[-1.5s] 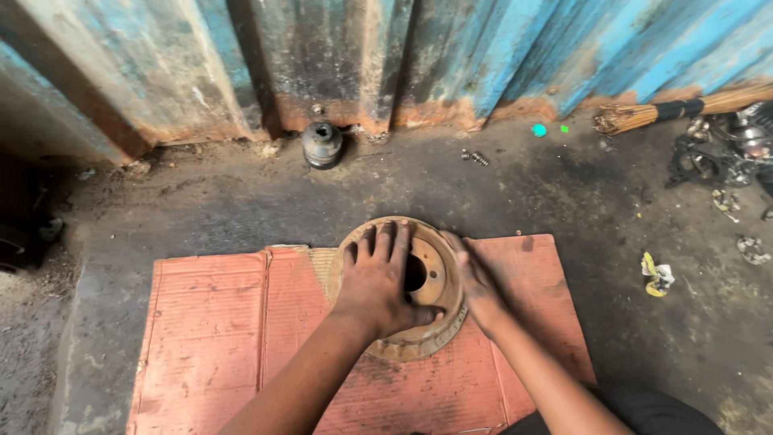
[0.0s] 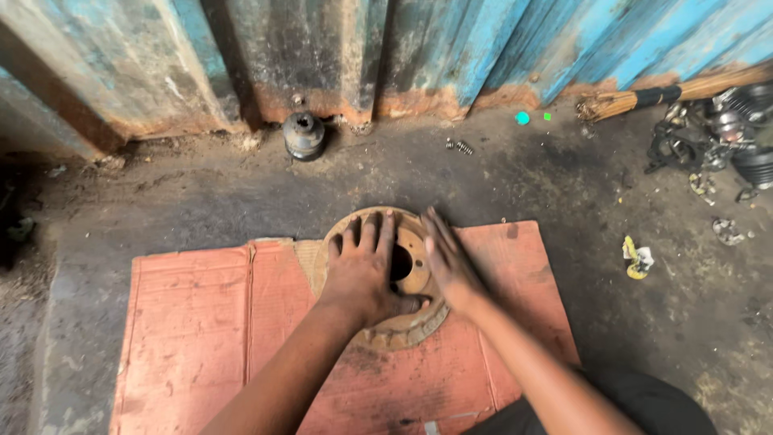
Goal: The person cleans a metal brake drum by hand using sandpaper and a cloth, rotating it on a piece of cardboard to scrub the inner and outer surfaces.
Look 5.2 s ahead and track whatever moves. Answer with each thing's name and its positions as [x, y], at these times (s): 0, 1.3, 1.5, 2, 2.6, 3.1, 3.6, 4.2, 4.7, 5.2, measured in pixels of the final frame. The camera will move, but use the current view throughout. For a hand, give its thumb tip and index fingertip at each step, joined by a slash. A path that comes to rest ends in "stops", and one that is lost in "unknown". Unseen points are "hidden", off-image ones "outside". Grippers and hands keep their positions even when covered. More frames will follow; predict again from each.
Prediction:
rusty metal brake drum: [389, 277] [390, 273] [388, 276] [391, 278] [412, 299] [435, 282] [404, 278] [403, 272] [400, 274] [407, 250]
small brown sandpaper piece: hidden [496, 223] [472, 238] [467, 243] [486, 240] [551, 194] [485, 214] [481, 208] [475, 202] [475, 211]
left hand: [421, 311]/[387, 210] [372, 200]/[314, 180] [346, 198]/[298, 210] [341, 207]/[323, 245] [384, 237]/[363, 256] [378, 185]/[366, 243] [355, 199]/[355, 232] [352, 191]/[349, 225] [351, 188]/[348, 230] [314, 184]/[346, 230]
right hand: [430, 241]/[429, 216] [497, 234]/[494, 227] [468, 240]/[471, 236] [472, 255]/[469, 243] [485, 248]/[479, 243] [537, 209]/[541, 209] [484, 225]/[474, 217] [480, 220]/[470, 213] [474, 217]/[463, 210] [476, 224]/[458, 213]

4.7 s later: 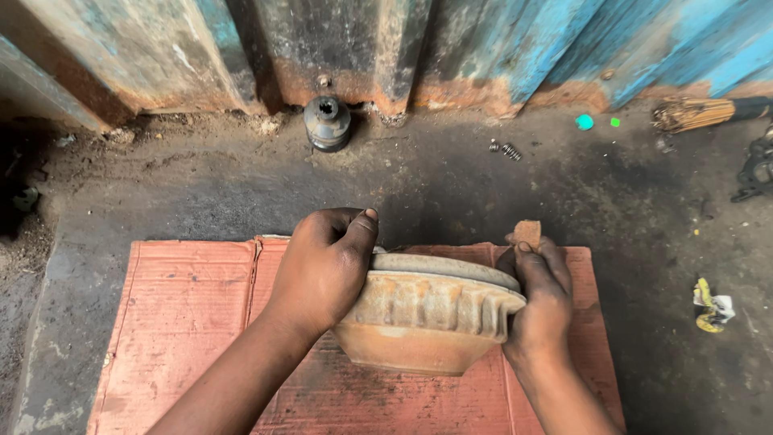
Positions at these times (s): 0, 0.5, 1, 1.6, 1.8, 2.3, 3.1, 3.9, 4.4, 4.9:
rusty metal brake drum: [423, 312] [435, 280] [421, 288] [431, 317] [435, 318] [439, 323] [436, 284] [391, 302] stops
small brown sandpaper piece: [527, 233] [523, 241] hidden hidden hidden [534, 265] [566, 248] [544, 224] [504, 235] [512, 251]
left hand: [371, 208]/[363, 259] [327, 198]/[362, 254] [322, 197]/[339, 223] [345, 258]/[373, 269] [344, 258]/[371, 269] [331, 230]/[364, 256] [330, 226]/[363, 230] [359, 243]/[342, 185] [358, 238]/[331, 240] [347, 251]/[328, 241]
right hand: [523, 251]/[509, 241] [523, 258]/[501, 240] [524, 273]/[496, 261] [512, 294]/[480, 284] [513, 293]/[482, 286] [539, 277]/[509, 265] [578, 264]/[545, 242] [545, 232]/[523, 223] [509, 245]/[503, 234] [496, 259]/[492, 247]

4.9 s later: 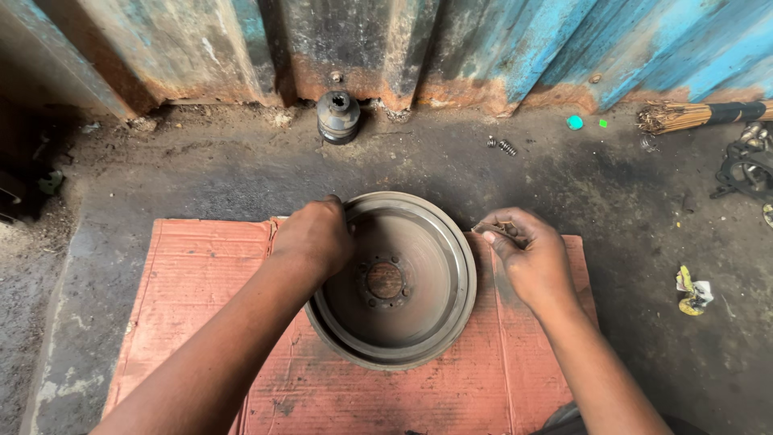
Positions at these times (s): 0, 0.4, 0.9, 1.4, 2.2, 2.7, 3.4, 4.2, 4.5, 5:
rusty metal brake drum: [390, 279] [392, 277] [380, 278] [378, 270] [380, 265] [379, 280] [383, 276] [383, 281] [383, 278] [374, 265]
small brown sandpaper piece: [501, 228] [502, 228] [501, 246] [454, 262] [453, 268] [451, 277] [442, 309] [452, 299] [477, 279] [458, 282]
left hand: [350, 227]/[333, 218] [351, 223]/[333, 216] [363, 238]/[357, 222] [379, 219]/[363, 211] [380, 219]/[362, 212] [382, 222]/[362, 217] [384, 222]/[369, 211] [379, 228]/[369, 215] [379, 228]/[364, 219] [369, 209]/[354, 207]
right hand: [487, 235]/[483, 225] [493, 235]/[495, 222] [483, 254]/[488, 250] [444, 274]/[454, 270] [442, 279]/[447, 276] [432, 291]/[437, 286] [426, 303]/[434, 300] [437, 309]/[439, 305] [464, 283]/[466, 281] [454, 297]/[447, 282]

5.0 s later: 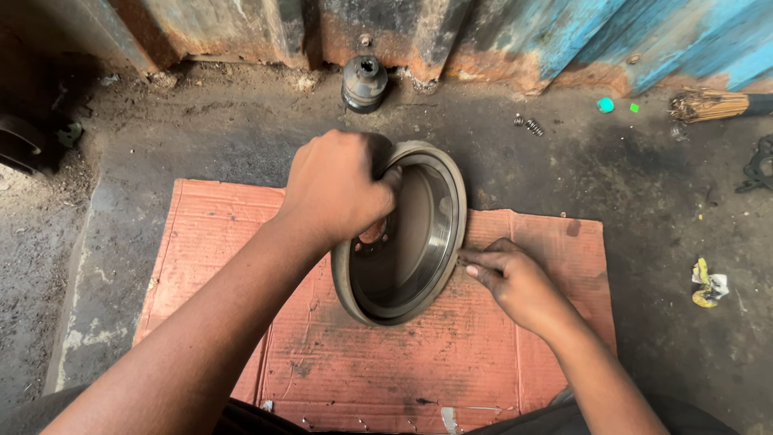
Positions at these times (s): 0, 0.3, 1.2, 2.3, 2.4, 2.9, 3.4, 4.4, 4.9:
small brown sandpaper piece: [472, 256] [466, 262] [449, 275] [462, 259] [451, 281] [462, 250] [457, 274] [462, 262] [467, 258]
left hand: [394, 178]/[377, 176] [399, 177]/[383, 172] [398, 177]/[382, 173] [402, 187]/[385, 183] [403, 182]/[385, 178] [402, 186]/[385, 180] [400, 181]/[385, 173] [407, 186]/[392, 180] [407, 187]/[390, 179]
right hand: [467, 270]/[461, 256] [466, 281]/[455, 266] [444, 291]/[439, 280] [455, 280]/[450, 271] [452, 290]/[445, 279] [461, 273]/[451, 260] [444, 288]/[438, 277] [463, 281]/[450, 270] [456, 269]/[456, 264]

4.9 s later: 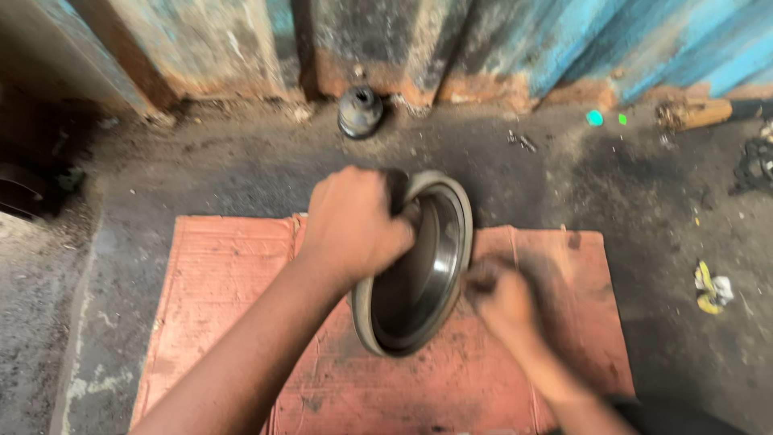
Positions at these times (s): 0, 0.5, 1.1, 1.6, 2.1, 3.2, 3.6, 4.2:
small brown sandpaper piece: [472, 280] [458, 311] [468, 271] [476, 282] [466, 291] [474, 285] [472, 271] [475, 282]
left hand: [414, 215]/[397, 206] [409, 213]/[390, 208] [410, 209]/[390, 203] [408, 212]/[392, 203] [408, 213]/[391, 206] [411, 223]/[389, 213] [409, 230]/[387, 222] [415, 225]/[392, 217]
right hand: [462, 291]/[462, 286] [452, 318]/[448, 306] [488, 281]/[475, 271] [466, 281]/[458, 278] [456, 279]/[458, 270] [464, 283]/[459, 282] [463, 284]/[459, 279] [459, 286]/[457, 279]

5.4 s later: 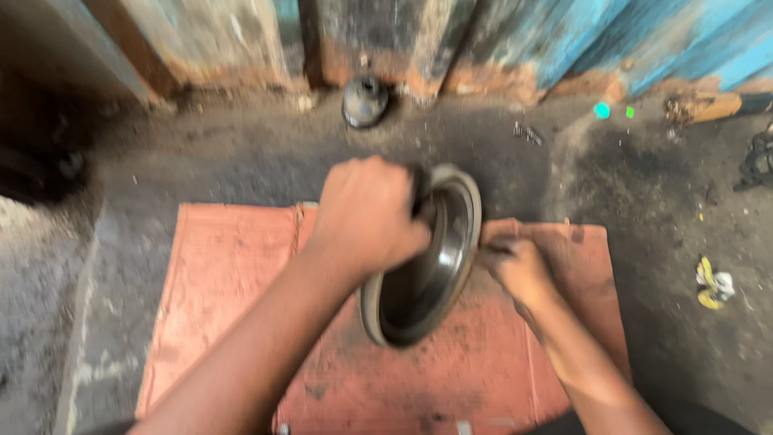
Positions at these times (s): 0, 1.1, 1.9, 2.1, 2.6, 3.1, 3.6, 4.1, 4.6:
small brown sandpaper piece: [487, 253] [486, 265] [481, 278] [480, 281] [462, 304] [470, 302] [471, 282] [478, 284] [486, 232]
left hand: [424, 215]/[397, 210] [421, 220]/[401, 211] [430, 216]/[407, 206] [423, 211]/[401, 205] [425, 212]/[402, 197] [433, 201]/[407, 191] [430, 209]/[407, 198] [428, 211]/[405, 206] [390, 231]/[382, 207]
right hand: [475, 262]/[473, 258] [467, 275]/[466, 267] [475, 267]/[474, 267] [463, 299]/[463, 299] [441, 313]/[441, 308] [451, 307]/[452, 304] [455, 294]/[455, 286] [462, 293]/[463, 292] [492, 237]/[480, 239]

